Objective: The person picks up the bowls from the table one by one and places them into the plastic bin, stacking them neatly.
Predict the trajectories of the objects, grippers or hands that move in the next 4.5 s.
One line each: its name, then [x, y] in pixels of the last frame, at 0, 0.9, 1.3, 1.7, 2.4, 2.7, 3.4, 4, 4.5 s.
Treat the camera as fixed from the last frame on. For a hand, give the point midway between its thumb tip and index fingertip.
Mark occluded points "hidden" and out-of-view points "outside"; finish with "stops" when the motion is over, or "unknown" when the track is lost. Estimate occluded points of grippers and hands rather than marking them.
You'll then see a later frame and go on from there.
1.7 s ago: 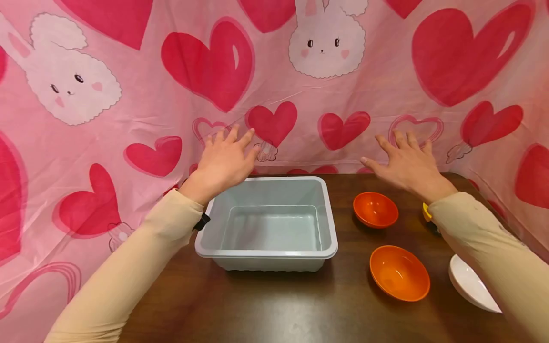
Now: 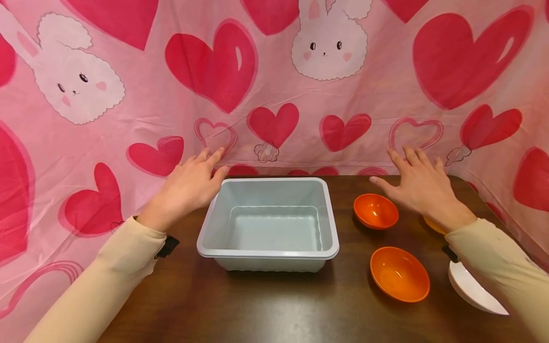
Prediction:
left hand: [224, 159] [205, 192] [206, 209] [203, 225] [205, 229] [205, 229] [206, 229] [207, 231] [207, 234]
right hand: [383, 164] [391, 179] [391, 188] [395, 201] [402, 232] [405, 248] [409, 275] stops

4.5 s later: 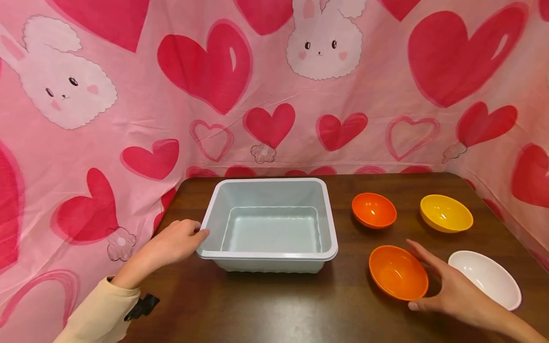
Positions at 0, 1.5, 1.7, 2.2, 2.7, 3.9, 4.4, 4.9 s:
orange bowl: [398, 273] [393, 268] [393, 267] [393, 267] [393, 267] [395, 254] [398, 246] [395, 234]
right hand: [411, 275] [405, 270] [405, 269] [401, 269] [401, 267] [404, 256] [408, 247] [406, 235]

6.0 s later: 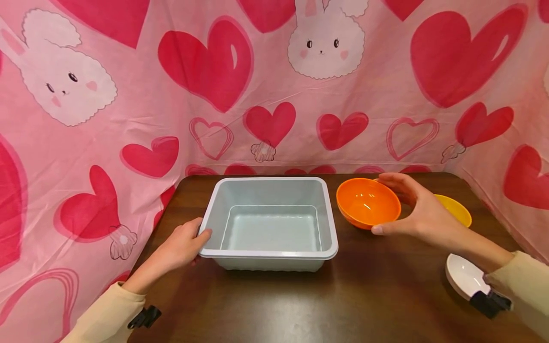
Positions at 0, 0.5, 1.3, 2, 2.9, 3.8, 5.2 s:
orange bowl: [369, 204] [347, 198] [312, 189] [285, 188] [258, 184] [243, 188] [236, 201]
right hand: [380, 201] [356, 193] [318, 185] [290, 184] [260, 180] [246, 184] [238, 198]

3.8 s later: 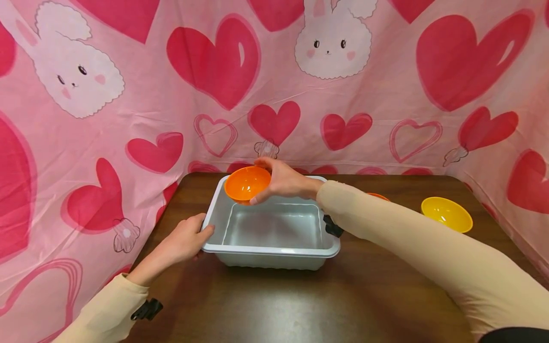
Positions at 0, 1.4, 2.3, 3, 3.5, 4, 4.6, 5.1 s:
orange bowl: [247, 185] [239, 198] [242, 207] [243, 214] stops
right hand: [250, 181] [242, 196] [245, 206] [246, 213] [247, 216] [248, 216] [250, 219] [251, 221]

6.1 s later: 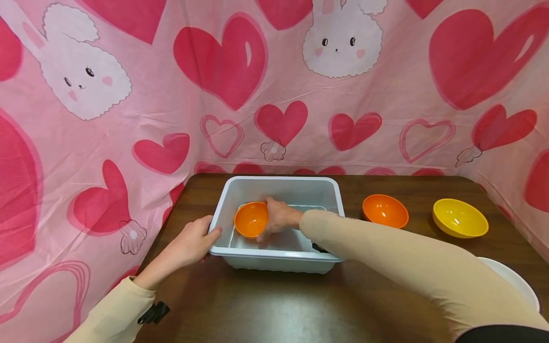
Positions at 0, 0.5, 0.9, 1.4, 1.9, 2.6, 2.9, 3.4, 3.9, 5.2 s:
right hand: [259, 221] [260, 217] [261, 209] [264, 192] [280, 191] [317, 191] [333, 195] [357, 208] [367, 213] [415, 244]

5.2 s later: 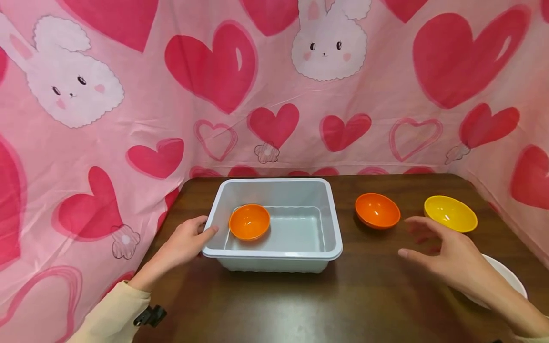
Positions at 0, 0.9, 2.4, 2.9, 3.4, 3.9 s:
right hand: [404, 240] [440, 249] [494, 273] [494, 278] [498, 285] [488, 276]

